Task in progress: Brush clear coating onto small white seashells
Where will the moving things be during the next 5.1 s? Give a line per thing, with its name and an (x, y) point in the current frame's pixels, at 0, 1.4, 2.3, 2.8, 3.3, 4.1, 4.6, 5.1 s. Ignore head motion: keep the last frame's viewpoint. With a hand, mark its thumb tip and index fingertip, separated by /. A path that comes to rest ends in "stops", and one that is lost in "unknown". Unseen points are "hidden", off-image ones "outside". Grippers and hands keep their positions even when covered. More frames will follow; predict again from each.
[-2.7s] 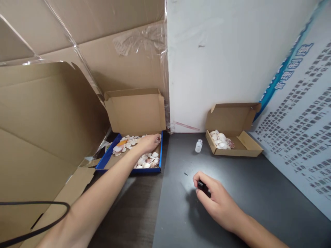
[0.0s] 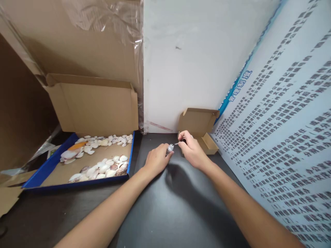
thin brush with black cap handle: (179, 143) (172, 164) (171, 159) (166, 163) (169, 159) (178, 152) (179, 152) (200, 139)
small clear coating bottle: (170, 149) (162, 173) (160, 173) (163, 173) (158, 169) (166, 161) (165, 161) (169, 147)
left hand: (173, 153)/(170, 153) (167, 178)/(162, 177) (166, 177)/(155, 182) (166, 179)/(160, 179) (164, 172)/(156, 176) (169, 165)/(163, 167) (166, 165)/(161, 166) (172, 150)/(169, 150)
right hand: (181, 143)/(179, 142) (167, 163)/(169, 167) (168, 158)/(167, 160) (170, 166)/(156, 161) (173, 162)/(167, 159) (180, 154)/(176, 150) (182, 153)/(180, 150) (196, 141)/(197, 140)

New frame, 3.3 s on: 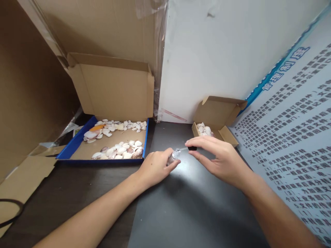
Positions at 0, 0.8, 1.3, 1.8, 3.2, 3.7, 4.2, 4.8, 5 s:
thin brush with black cap handle: (188, 148) (198, 142) (200, 142) (226, 130) (192, 156) (192, 156) (190, 159) stops
small clear coating bottle: (173, 156) (181, 150) (180, 149) (184, 136) stops
small white seashell: hidden hidden hidden hidden hidden (163, 154) (165, 162) (165, 179) (165, 185)
left hand: (179, 161)/(170, 164) (184, 154)/(177, 155) (181, 154)/(175, 154) (187, 140)/(183, 139) (170, 156)/(174, 161) (167, 157)/(164, 155) (168, 166)/(165, 162) (171, 176)/(172, 172) (171, 186)/(173, 183)
right hand: (192, 151)/(185, 148) (200, 144)/(196, 140) (202, 143)/(200, 140) (220, 132)/(222, 131) (195, 154)/(193, 155) (196, 154)/(193, 154) (194, 158)/(192, 158) stops

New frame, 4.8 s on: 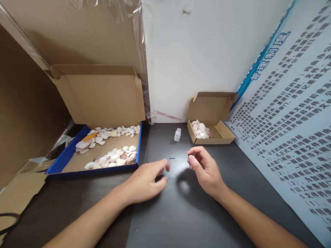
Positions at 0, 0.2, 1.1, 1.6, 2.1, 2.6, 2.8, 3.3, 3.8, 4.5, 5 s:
thin brush with black cap handle: (186, 158) (185, 159) (184, 160) (182, 163) (180, 166) (182, 164) (178, 168) stops
small white seashell: (160, 183) (160, 189) (160, 188) (164, 166) (165, 168) (163, 170) (163, 170) (163, 171) stops
left hand: (166, 179)/(166, 175) (166, 190)/(168, 186) (162, 190)/(160, 192) (170, 169)/(164, 171) (171, 171)/(164, 173) (169, 175)/(162, 174) (168, 176)/(162, 174) (169, 176)/(163, 175) stops
right hand: (189, 157)/(187, 156) (188, 157)/(186, 157) (188, 158)/(186, 157) (185, 163)/(184, 161) (183, 165)/(182, 164) (184, 167)/(184, 165) (182, 170)/(182, 168) (183, 169)/(182, 167) (180, 169)/(180, 170) (181, 170)/(179, 167) (184, 167)/(183, 170)

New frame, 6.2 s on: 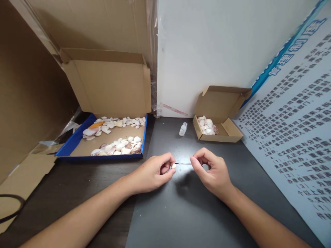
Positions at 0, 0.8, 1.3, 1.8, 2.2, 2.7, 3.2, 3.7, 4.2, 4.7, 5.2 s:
left hand: (175, 171)/(170, 171) (177, 168)/(171, 168) (179, 165)/(171, 167) (179, 164)/(171, 166) (179, 165)/(172, 167) (179, 165)/(173, 166) (179, 163)/(173, 166) (179, 164)/(172, 165) stops
right hand: (192, 159)/(196, 166) (190, 159)/(193, 165) (189, 160)/(191, 164) (190, 159)/(191, 163) stops

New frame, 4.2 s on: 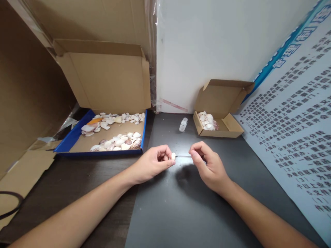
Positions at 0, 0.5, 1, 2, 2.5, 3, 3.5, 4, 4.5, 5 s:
left hand: (179, 161)/(170, 162) (180, 161)/(170, 161) (179, 159)/(170, 160) (175, 154)/(169, 155) (175, 155)/(170, 156) (175, 155)/(169, 157) (178, 159)/(169, 160) stops
right hand: (191, 151)/(192, 157) (191, 153)/(191, 158) (191, 152)/(192, 156) (191, 153)/(192, 157) (189, 156)/(191, 158) (188, 155)/(192, 154) (190, 156)/(191, 158) (188, 156)/(191, 157) (188, 156)/(191, 158) (188, 159)/(191, 161)

